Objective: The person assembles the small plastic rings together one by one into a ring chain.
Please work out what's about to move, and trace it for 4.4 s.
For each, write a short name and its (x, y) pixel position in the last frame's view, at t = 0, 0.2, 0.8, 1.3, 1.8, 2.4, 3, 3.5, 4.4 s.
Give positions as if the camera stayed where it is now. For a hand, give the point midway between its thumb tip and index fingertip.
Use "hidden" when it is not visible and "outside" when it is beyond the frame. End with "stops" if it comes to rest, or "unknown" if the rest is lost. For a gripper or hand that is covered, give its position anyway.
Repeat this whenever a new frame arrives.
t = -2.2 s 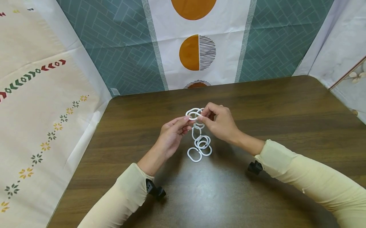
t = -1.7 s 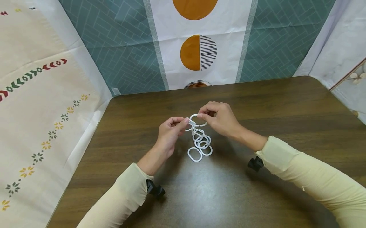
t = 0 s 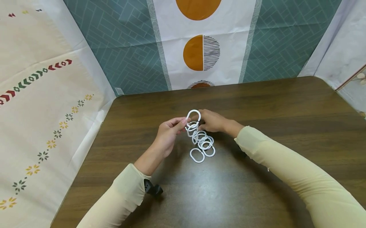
white plastic ring: (193, 117) (194, 117) (192, 118) (193, 117) (191, 116) (194, 116) (201, 124) (203, 127) (187, 121)
white plastic ring: hidden hidden (200, 125) (210, 113) (204, 109) (199, 116) (199, 116) (198, 120) (185, 108)
left hand: (186, 121) (187, 121) (186, 120) (186, 120) (187, 121) (189, 121) (187, 116) (190, 122) (181, 115)
right hand: (193, 125) (192, 126) (200, 125) (209, 112) (205, 109) (200, 114) (198, 115) (195, 115) (194, 154)

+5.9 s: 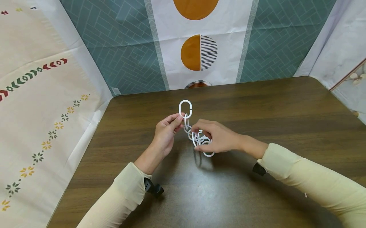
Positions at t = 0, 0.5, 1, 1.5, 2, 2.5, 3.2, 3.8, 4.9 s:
white plastic ring chain: (191, 132) (198, 135) (198, 135) (197, 135) (197, 134) (199, 135) (190, 129) (184, 132) (184, 131)
white plastic ring: (186, 122) (188, 123) (189, 124) (190, 124) (190, 123) (191, 128) (184, 120) (177, 119) (176, 121)
white plastic ring: (185, 109) (188, 110) (190, 111) (190, 112) (193, 114) (191, 119) (178, 110) (170, 109) (172, 112)
white plastic ring: (194, 140) (201, 117) (200, 109) (200, 108) (197, 108) (192, 114) (173, 97) (165, 96) (168, 99)
white plastic ring: hidden hidden hidden hidden hidden (206, 142) (206, 142) (213, 139) (219, 127)
left hand: (182, 116) (184, 117) (187, 118) (187, 119) (186, 118) (188, 116) (169, 102) (161, 101) (164, 104)
right hand: (191, 142) (199, 118) (200, 108) (199, 106) (197, 106) (193, 112) (210, 137) (219, 142) (220, 130)

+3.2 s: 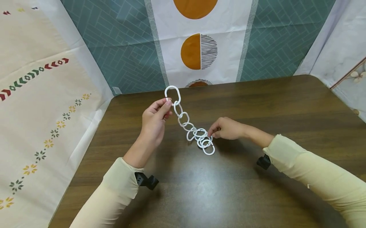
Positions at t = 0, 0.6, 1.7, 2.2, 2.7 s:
white plastic ring chain: (189, 127) (184, 130) (183, 130) (194, 133) (196, 133)
white plastic ring: (184, 119) (176, 118) (176, 120) hidden hidden
white plastic ring: (178, 109) (170, 108) (172, 111) (186, 119) (196, 123)
white plastic ring: (173, 96) (165, 94) (168, 98) (187, 107) (194, 112)
white plastic ring: (206, 141) (213, 137) (219, 126) (209, 107) (194, 108)
left hand: (169, 101) (161, 100) (163, 103) (181, 111) (189, 116)
right hand: (210, 136) (219, 140) (220, 128) (212, 111) (198, 112)

